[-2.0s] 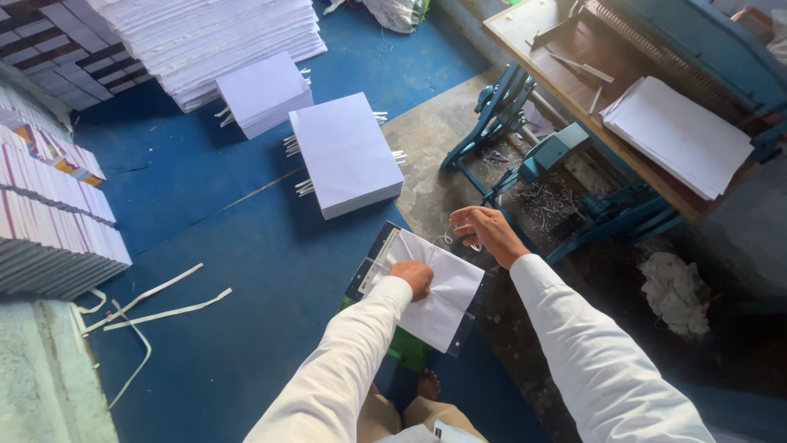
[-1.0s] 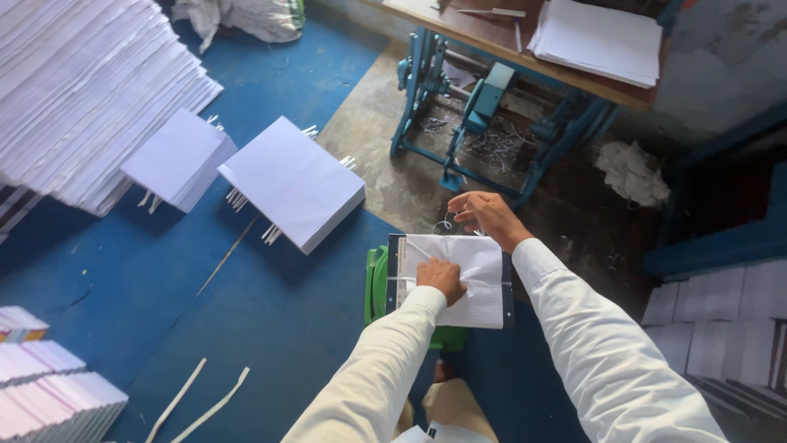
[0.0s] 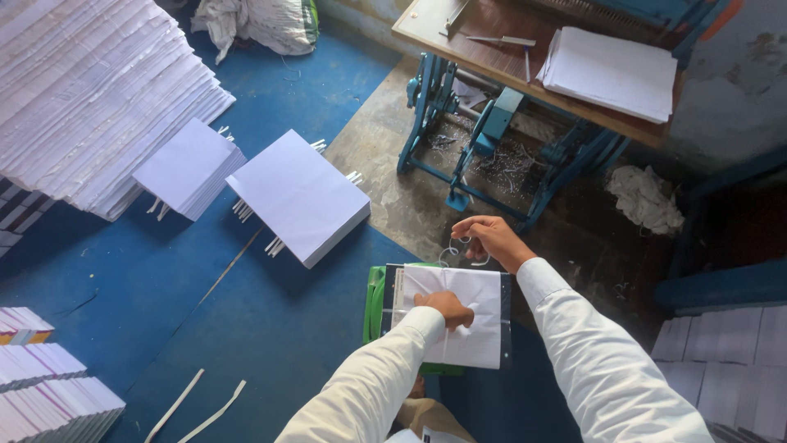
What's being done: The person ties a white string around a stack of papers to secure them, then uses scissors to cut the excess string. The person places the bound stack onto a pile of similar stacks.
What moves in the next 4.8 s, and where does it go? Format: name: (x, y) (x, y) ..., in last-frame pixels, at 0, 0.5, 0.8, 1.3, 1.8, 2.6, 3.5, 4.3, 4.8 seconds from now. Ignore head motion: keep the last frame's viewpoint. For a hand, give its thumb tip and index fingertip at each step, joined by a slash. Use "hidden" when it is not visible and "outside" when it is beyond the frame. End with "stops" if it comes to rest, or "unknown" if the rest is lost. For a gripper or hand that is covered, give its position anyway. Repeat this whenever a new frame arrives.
string-tied notebook bundle with white paper on top: (448, 316) (445, 320) (419, 327) (340, 350) (302, 367) (297, 377) (162, 369) outside outside
short piece of white string: (459, 251) (456, 241) (456, 241) (441, 308) (442, 363) hidden hidden hidden hidden
left hand: (466, 324)/(453, 328) (470, 321)/(447, 316) (445, 325)/(423, 324) (361, 336)/(348, 341) (324, 354)/(311, 354) (288, 379)/(275, 390) (99, 369)/(101, 382) outside outside
right hand: (469, 228)/(455, 229) (469, 224)/(456, 228) (469, 220)/(455, 223) (465, 319)/(447, 326) outside (377, 354)/(361, 364) (224, 355)/(220, 368) (43, 338)/(52, 343) outside

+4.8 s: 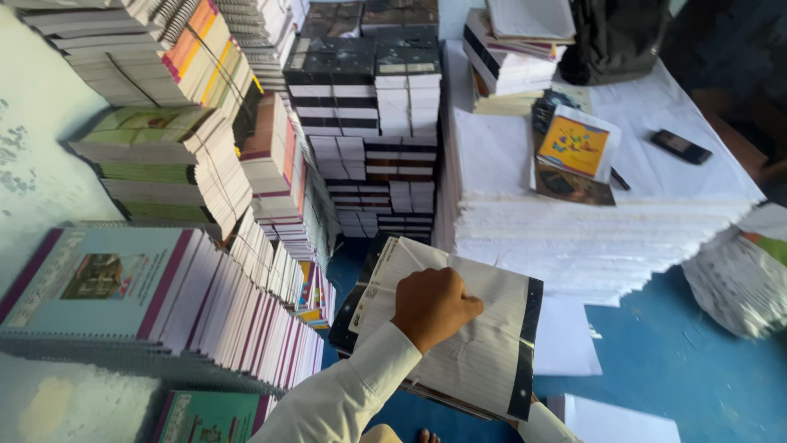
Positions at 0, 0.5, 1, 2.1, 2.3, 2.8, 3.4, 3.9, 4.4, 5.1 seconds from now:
string-tied notebook bundle with white paper on top: (443, 330) (383, 205) (351, 123) outside outside outside outside outside outside outside
left hand: (477, 302)/(455, 310) (396, 158)/(378, 167) (347, 56)/(330, 64) outside outside outside outside outside outside outside
right hand: (464, 358)/(461, 348) (429, 283)/(426, 277) (407, 233)/(404, 226) (379, 52)/(378, 51) (371, 29)/(369, 28) (381, 14)/(376, 15) (384, 21)/(375, 26) (372, 10)/(366, 20) outside/(364, 6) outside

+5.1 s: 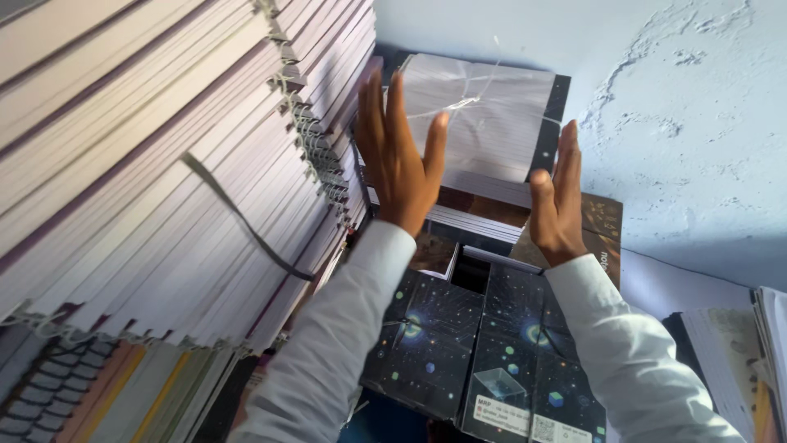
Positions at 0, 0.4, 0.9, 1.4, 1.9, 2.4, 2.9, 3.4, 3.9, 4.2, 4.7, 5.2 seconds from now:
string-tied notebook bundle with white paper on top: (470, 138) (462, 138) (461, 136) (453, 141) (459, 151) (461, 151) (456, 144) (456, 144) (456, 144) (456, 144) (456, 144) (464, 140)
left hand: (444, 113)/(395, 71) (416, 135)/(360, 144) (433, 119)/(363, 134) (437, 210)/(398, 195) (435, 273)/(434, 271) (440, 294)/(437, 273) (433, 261)/(428, 259) (436, 267)/(433, 259) (430, 275)/(433, 270) (435, 277)/(436, 261) (425, 225)/(420, 223) (409, 221)/(409, 216)
right hand: (542, 171)/(576, 123) (550, 151)/(571, 125) (551, 155)/(573, 123) (554, 190)/(529, 171) (485, 251)/(524, 206) (489, 255)/(518, 215) (479, 271)/(497, 269) (447, 269)/(447, 260) (450, 270)/(443, 267) (457, 274)/(445, 267) (499, 245)/(510, 246) (494, 241)/(529, 229)

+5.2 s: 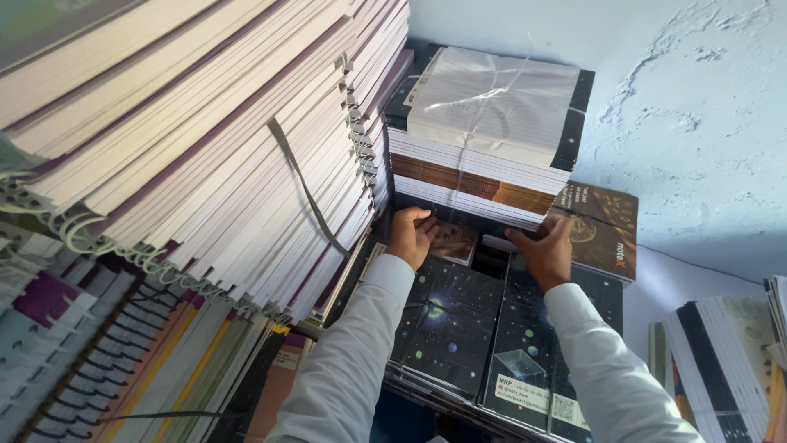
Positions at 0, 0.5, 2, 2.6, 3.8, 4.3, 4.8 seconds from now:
string-tied notebook bundle with white paper on top: (486, 128) (488, 124) (484, 94) stops
left hand: (423, 213)/(424, 208) (425, 227)/(419, 205) (456, 302)/(449, 262) (478, 345)/(462, 293) (479, 271)/(473, 218) (495, 260)/(479, 208) (494, 256)/(483, 207)
right hand: (510, 233)/(544, 222) (514, 232)/(541, 204) (519, 316)/(544, 278) (534, 339)/(559, 317) (537, 351)/(560, 320) stops

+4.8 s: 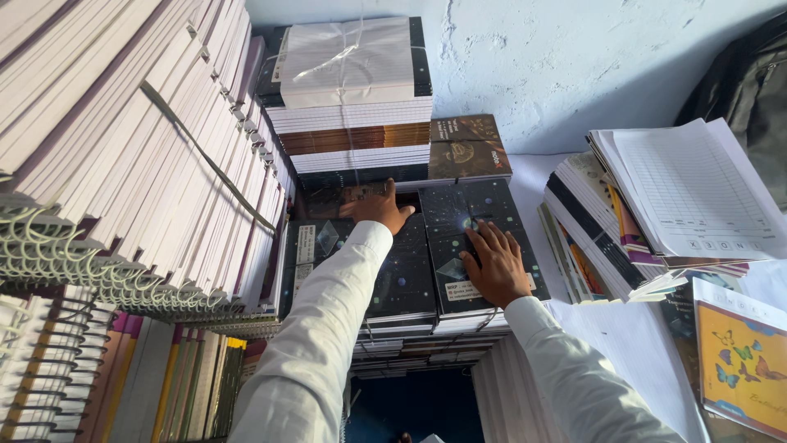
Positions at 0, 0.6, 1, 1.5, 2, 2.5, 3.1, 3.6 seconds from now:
left hand: (411, 209)/(389, 179) (410, 209)/(388, 176) (412, 208)/(389, 174) (413, 207)/(390, 170) (412, 206)/(386, 166) (408, 206)/(381, 165) (420, 228)/(396, 189) (574, 341)/(581, 310)
right hand: (465, 255)/(471, 228) (463, 254)/(470, 228) (464, 252)/(471, 227) (464, 253)/(471, 227) (465, 249)/(473, 223) (464, 249)/(471, 223) (494, 258)/(502, 226) (591, 343)/(583, 317)

